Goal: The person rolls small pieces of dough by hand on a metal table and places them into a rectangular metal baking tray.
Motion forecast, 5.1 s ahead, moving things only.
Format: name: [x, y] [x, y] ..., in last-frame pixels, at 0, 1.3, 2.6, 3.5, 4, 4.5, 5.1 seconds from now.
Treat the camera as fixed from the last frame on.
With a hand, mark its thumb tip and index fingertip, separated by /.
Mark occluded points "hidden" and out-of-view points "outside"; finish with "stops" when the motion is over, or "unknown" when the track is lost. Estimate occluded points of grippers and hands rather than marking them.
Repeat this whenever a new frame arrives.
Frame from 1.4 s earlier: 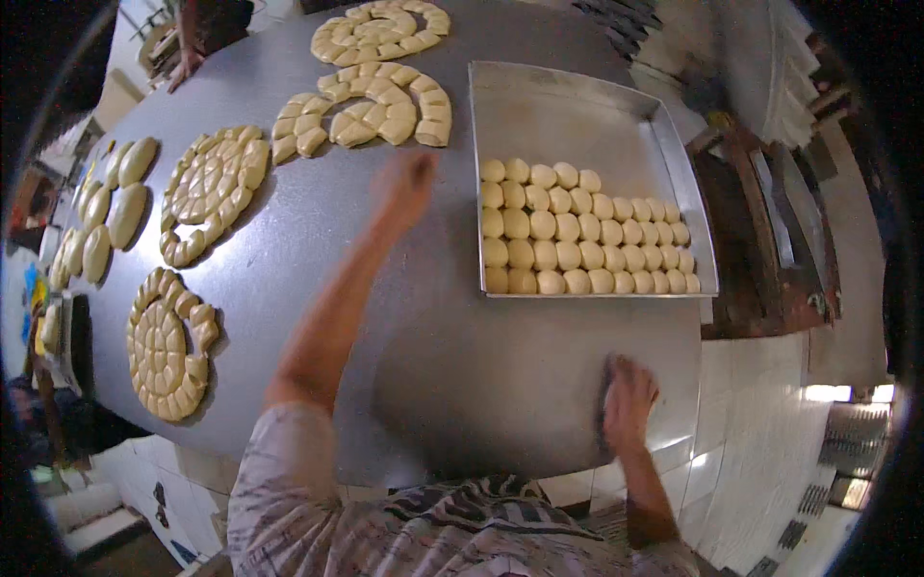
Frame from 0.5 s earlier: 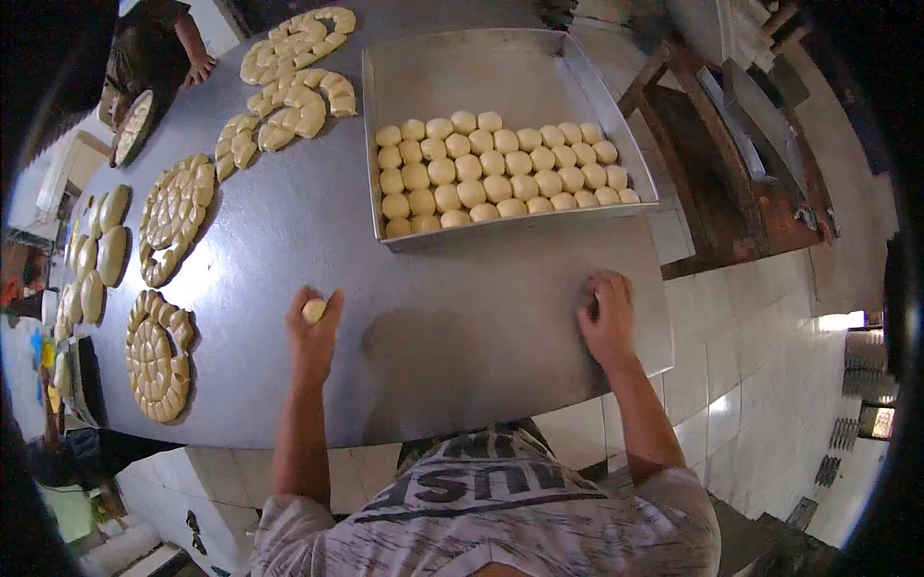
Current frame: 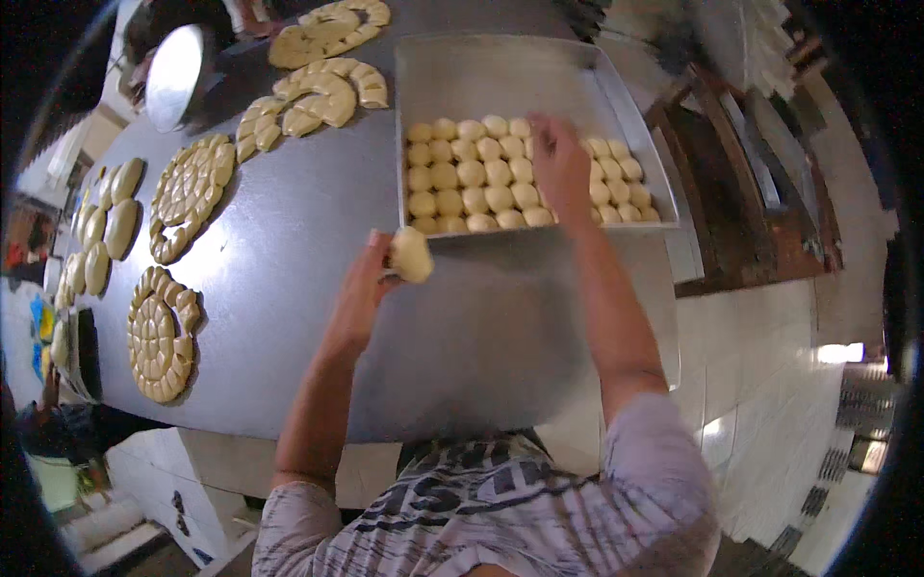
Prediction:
cut dough piece: [410, 255] [340, 309] [392, 284] [395, 293] [592, 336] [593, 291] [675, 199]
cut dough piece: [247, 147] [247, 147] [247, 147] [247, 147] [246, 144] [253, 142] [297, 302]
left hand: [398, 243]/[421, 243] [348, 303]/[338, 295] [397, 309]/[400, 281] [392, 274]/[399, 275] [267, 136]/[254, 133] [268, 139]/[256, 138] [291, 298]/[286, 274]
right hand: [528, 153]/[529, 137] [617, 305]/[629, 292] [618, 295]/[631, 290] [599, 115]/[602, 108] [585, 322]/[594, 302] [586, 291]/[596, 289] [683, 196]/[684, 185]

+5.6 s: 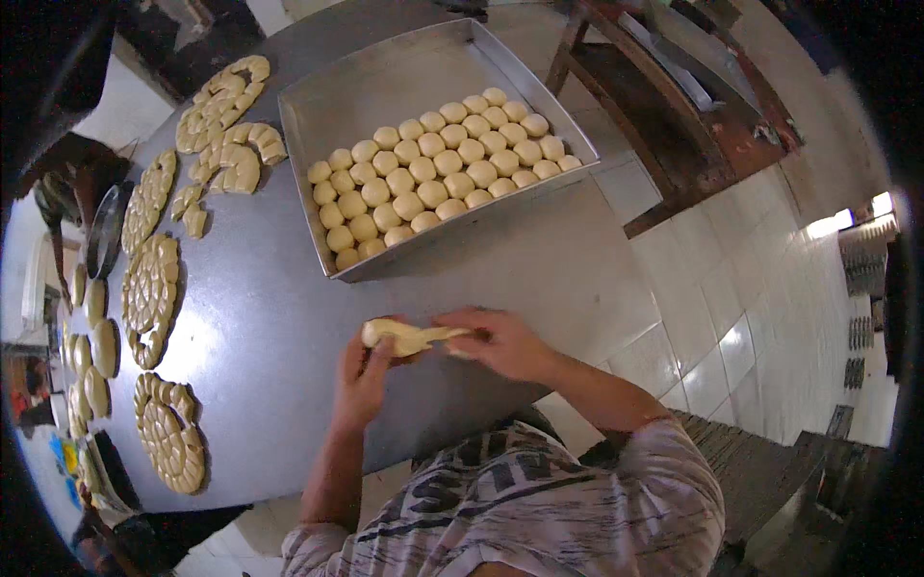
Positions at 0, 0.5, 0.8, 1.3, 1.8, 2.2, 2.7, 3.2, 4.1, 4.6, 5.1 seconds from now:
cut dough piece: [400, 338] [303, 346] [312, 347] [312, 361] [466, 341] [509, 311] [596, 240] [594, 261] [319, 153] stops
small dough ball: hidden [549, 304] [549, 280] [607, 109] [522, 94] stops
cut dough piece: hidden hidden hidden [223, 182] [223, 182] [219, 194] [236, 273] [287, 353] [360, 347] [343, 354] [299, 362]
small dough ball: hidden hidden hidden hidden hidden hidden hidden hidden [524, 336] [599, 246] [604, 265]
left hand: [366, 334]/[376, 320] [325, 339]/[316, 335] [336, 342]/[326, 341] [332, 346]/[319, 359] [360, 300]/[382, 299] [235, 172]/[209, 175] [232, 260]/[236, 264] [297, 366]/[286, 344] [344, 349]/[343, 333] [371, 343]/[357, 339] [312, 345]/[307, 354]
right hand: [462, 342]/[445, 310] [531, 286]/[540, 273] [546, 265]/[554, 255] [616, 108]/[618, 104] [457, 323]/[444, 307] [509, 292]/[518, 272] [574, 247]/[582, 236] [583, 263]/[584, 242] [519, 336]/[513, 317] [563, 255]/[574, 242] [594, 259]/[595, 244]

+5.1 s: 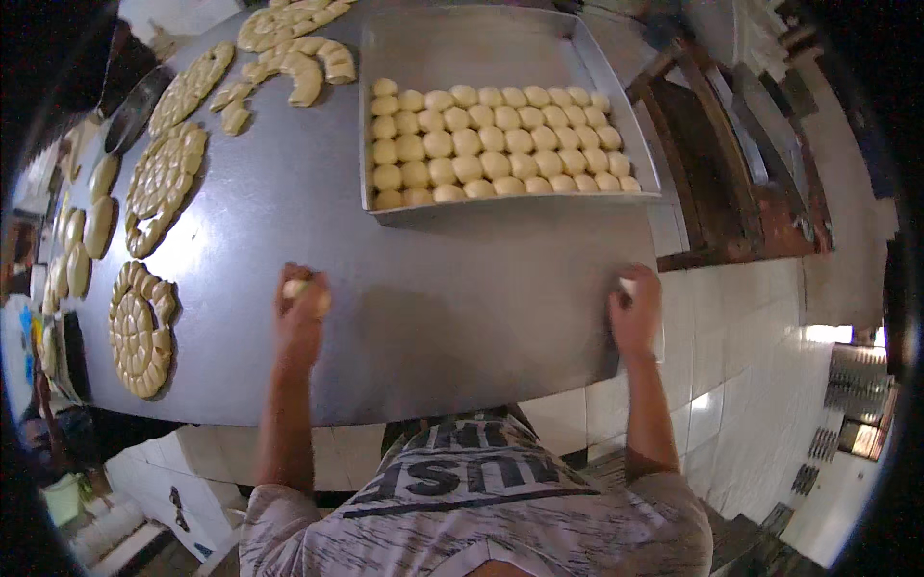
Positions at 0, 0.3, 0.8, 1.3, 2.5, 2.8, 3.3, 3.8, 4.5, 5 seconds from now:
cut dough piece: [302, 291] [284, 284] [522, 291] [614, 293] [434, 80] stops
small dough ball: [628, 288] [571, 35] [409, 81] stops
cut dough piece: [303, 95] [303, 95] [303, 95] [315, 148] [403, 212] [602, 321] [618, 255] [656, 293] [533, 317] [466, 73]
cut dough piece: [235, 118] [235, 118] [235, 118] [235, 118] [235, 118] [235, 118] [235, 118] [250, 116] [243, 121] [417, 270]
left hand: [322, 277]/[314, 286] [272, 254]/[278, 265] [340, 160]/[349, 157] [313, 146]/[311, 143] [351, 178]/[403, 198] [419, 70]/[420, 57] [440, 82]/[447, 61] [266, 98]/[260, 92] [248, 102]/[223, 106] [372, 263]/[377, 232]
right hand: [621, 279]/[627, 266] [560, 59]/[561, 39] [504, 286]/[506, 259] [592, 284]/[604, 277] [415, 201]/[413, 170] [606, 302]/[618, 274] [612, 259]/[623, 251] [650, 270]/[656, 260] [504, 301]/[512, 269] [462, 287]/[461, 263]

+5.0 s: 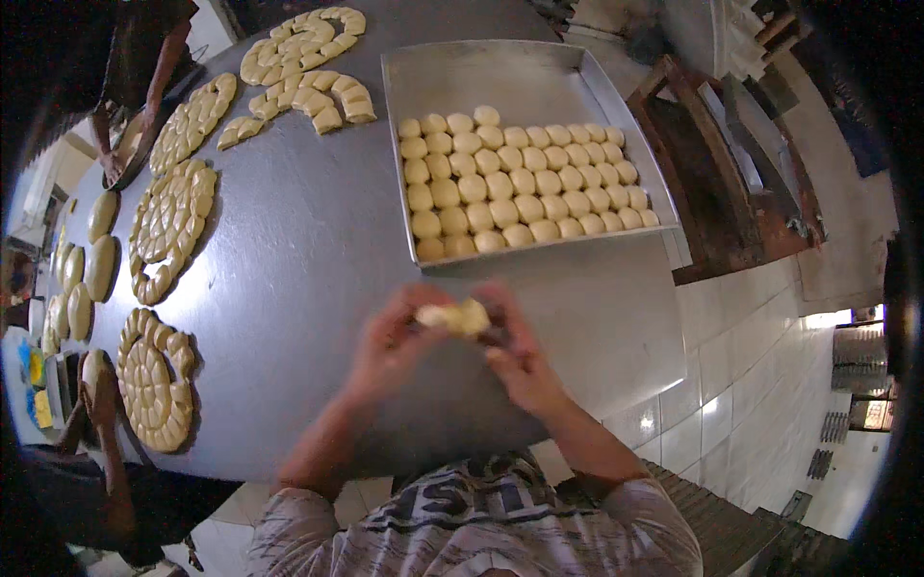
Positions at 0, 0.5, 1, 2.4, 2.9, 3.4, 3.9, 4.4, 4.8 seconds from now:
cut dough piece: [453, 317] [359, 342] [283, 270] [264, 365] [255, 369] stops
small dough ball: hidden hidden [599, 321] hidden hidden [506, 114] stops
cut dough piece: [360, 110] [360, 110] [360, 110] [386, 101] [353, 112] [314, 394] [348, 364] [405, 337] [416, 344]
small dough ball: hidden hidden hidden hidden hidden [556, 317] [594, 332] [577, 334] [558, 91]
left hand: [420, 317]/[424, 286] [387, 347]/[376, 342] [323, 256]/[313, 272] [264, 368]/[250, 363] [280, 359]/[242, 340] [317, 411]/[309, 389] [356, 390]/[344, 355] [410, 354]/[402, 327] [414, 359]/[407, 341]
right hand: [507, 334]/[503, 310] [565, 306]/[574, 280] [574, 315]/[589, 303] [357, 88]/[362, 82] [331, 93]/[342, 86] [538, 334]/[532, 313] [560, 330]/[571, 323] [583, 316]/[583, 301] [564, 76]/[570, 67]

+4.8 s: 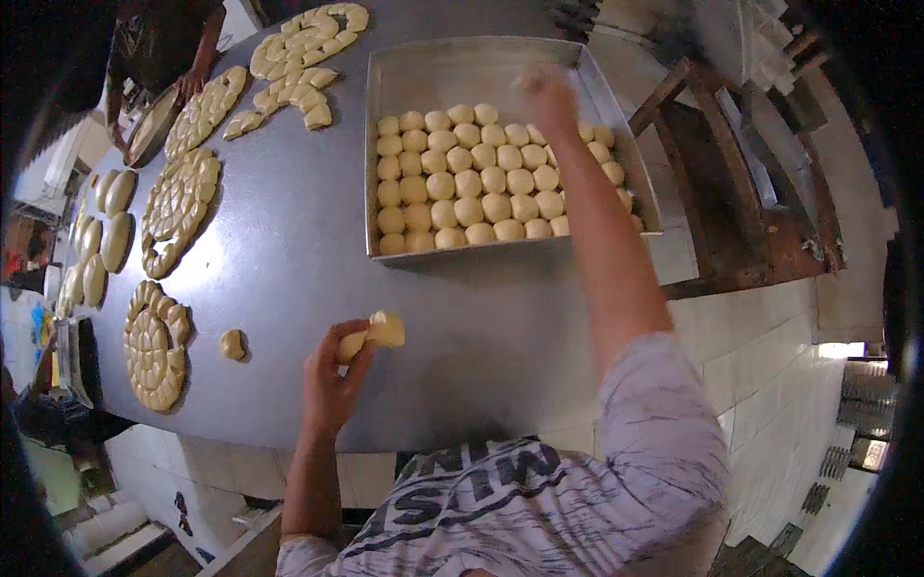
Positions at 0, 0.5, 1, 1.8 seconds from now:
cut dough piece: [372, 335] [267, 367] [281, 381] [374, 334]
small dough ball: [528, 87] [500, 114] stops
small dough ball: hidden [497, 363] [559, 316] [611, 84]
left hand: [361, 348]/[356, 331] [298, 365]/[295, 354] [302, 386]/[291, 363] [362, 348]/[362, 324]
right hand: [530, 70]/[539, 61] [487, 357]/[481, 336] [526, 315]/[536, 305] [614, 87]/[619, 84]

